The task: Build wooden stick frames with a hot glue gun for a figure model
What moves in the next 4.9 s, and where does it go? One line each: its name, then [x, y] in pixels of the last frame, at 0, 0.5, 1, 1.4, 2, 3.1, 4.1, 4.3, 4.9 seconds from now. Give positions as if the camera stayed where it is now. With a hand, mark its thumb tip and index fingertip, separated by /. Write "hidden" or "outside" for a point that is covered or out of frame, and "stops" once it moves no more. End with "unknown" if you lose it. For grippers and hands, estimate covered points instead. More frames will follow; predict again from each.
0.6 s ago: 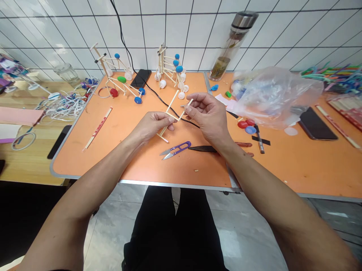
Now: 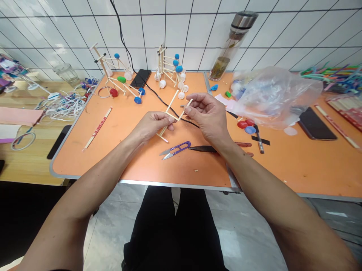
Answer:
left hand: [181, 117]/[173, 126] [180, 117]/[174, 126] [180, 117]/[173, 126] [180, 117]/[173, 126] [180, 117]/[173, 126] [179, 114]/[174, 122] [180, 112]/[175, 119] stops
right hand: [181, 108]/[186, 99] [182, 108]/[186, 99] [182, 108]/[186, 99] [182, 107]/[186, 99] [182, 107]/[186, 99] [177, 111]/[180, 108] [172, 112]/[180, 116] stops

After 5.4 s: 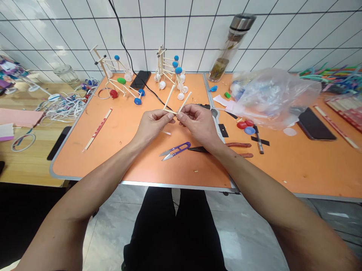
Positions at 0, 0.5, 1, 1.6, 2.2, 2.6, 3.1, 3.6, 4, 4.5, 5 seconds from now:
fork-shaped wooden stick frame: [171, 114] [170, 112] [170, 113] [170, 112] [166, 108] [170, 107] [174, 106] stops
left hand: [180, 113]/[176, 119] [178, 112]/[175, 118] [178, 111]/[175, 118] [178, 111]/[175, 118] [171, 107]/[171, 112] [174, 107]/[175, 113] [178, 107]/[180, 113] [182, 112]/[175, 115] [180, 113]/[175, 116] [176, 105]/[170, 107] [173, 104]/[168, 110]
right hand: [174, 113]/[180, 117] [173, 113]/[179, 115] [171, 115]/[178, 115] [176, 114]/[178, 116] [173, 116]/[174, 117] [170, 122]/[168, 127] [171, 121]/[169, 125] [177, 115]/[177, 121] [175, 117]/[175, 121] [176, 120]/[177, 124] [175, 121]/[176, 122]

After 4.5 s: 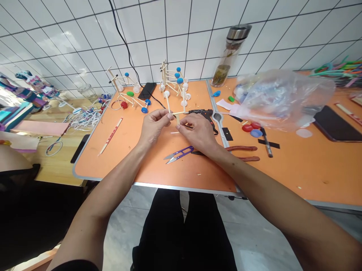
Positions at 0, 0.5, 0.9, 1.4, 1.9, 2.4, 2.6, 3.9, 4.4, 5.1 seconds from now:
left hand: [176, 113]/[172, 114] [173, 112]/[170, 117] [176, 115]/[173, 119] [177, 116]/[175, 120] [178, 116]/[175, 120] [181, 119]/[175, 121] [179, 118]/[175, 121] [178, 117]/[176, 120] [179, 116]/[175, 121] [175, 115]/[171, 118]
right hand: [179, 125]/[180, 129] [178, 126]/[179, 128] [181, 117]/[183, 116] [182, 116]/[183, 119] [182, 116]/[183, 118] [184, 115]/[185, 118] [183, 116]/[184, 118] [184, 116]/[184, 119] [183, 116]/[184, 119] [178, 126]/[179, 123]

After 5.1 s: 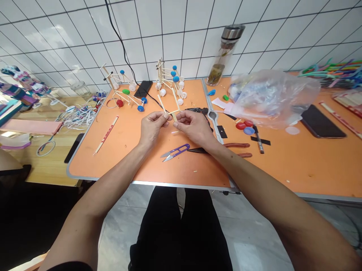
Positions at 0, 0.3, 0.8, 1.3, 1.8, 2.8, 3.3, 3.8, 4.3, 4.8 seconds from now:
fork-shaped wooden stick frame: [173, 114] [174, 114] [172, 115] [175, 119] [139, 121] [143, 133] [149, 133] stops
left hand: [171, 113]/[168, 116] [173, 114]/[169, 115] [173, 117]/[164, 101] [178, 124]/[175, 126] [148, 120]/[140, 120] [144, 132]/[138, 132] [148, 133]/[142, 132] [140, 133]/[141, 133] [137, 145]/[142, 136] [146, 145]/[148, 131]
right hand: [174, 124]/[175, 121] [175, 122]/[176, 123] [182, 120]/[180, 122] [181, 119]/[178, 126] [189, 109]/[183, 104] [186, 114]/[179, 108] [188, 113]/[179, 107] [190, 112]/[181, 108] [193, 111]/[185, 111] [188, 112]/[182, 106]

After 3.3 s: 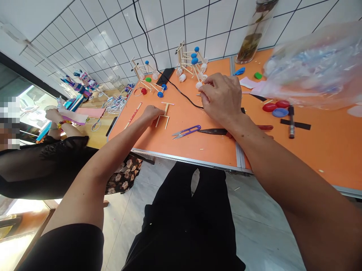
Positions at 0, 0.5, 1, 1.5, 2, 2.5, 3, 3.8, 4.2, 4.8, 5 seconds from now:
left hand: [165, 115]/[159, 114] [158, 116]/[159, 116] [155, 125]/[159, 118] [161, 124]/[164, 114] [162, 126]/[170, 116] [163, 126]/[170, 116] [152, 105]/[154, 106] [150, 84]/[147, 95] [151, 82]/[150, 96] [152, 84]/[152, 95] [152, 84]/[153, 94]
right hand: [200, 93]/[192, 88] [202, 92]/[195, 89] [206, 91]/[199, 92] [199, 92]/[195, 87] [207, 88]/[200, 90] [206, 89]/[199, 90] [254, 51]/[244, 50] [266, 60]/[259, 64] [220, 89]/[214, 92] [205, 102]/[204, 107] [205, 101]/[204, 106]

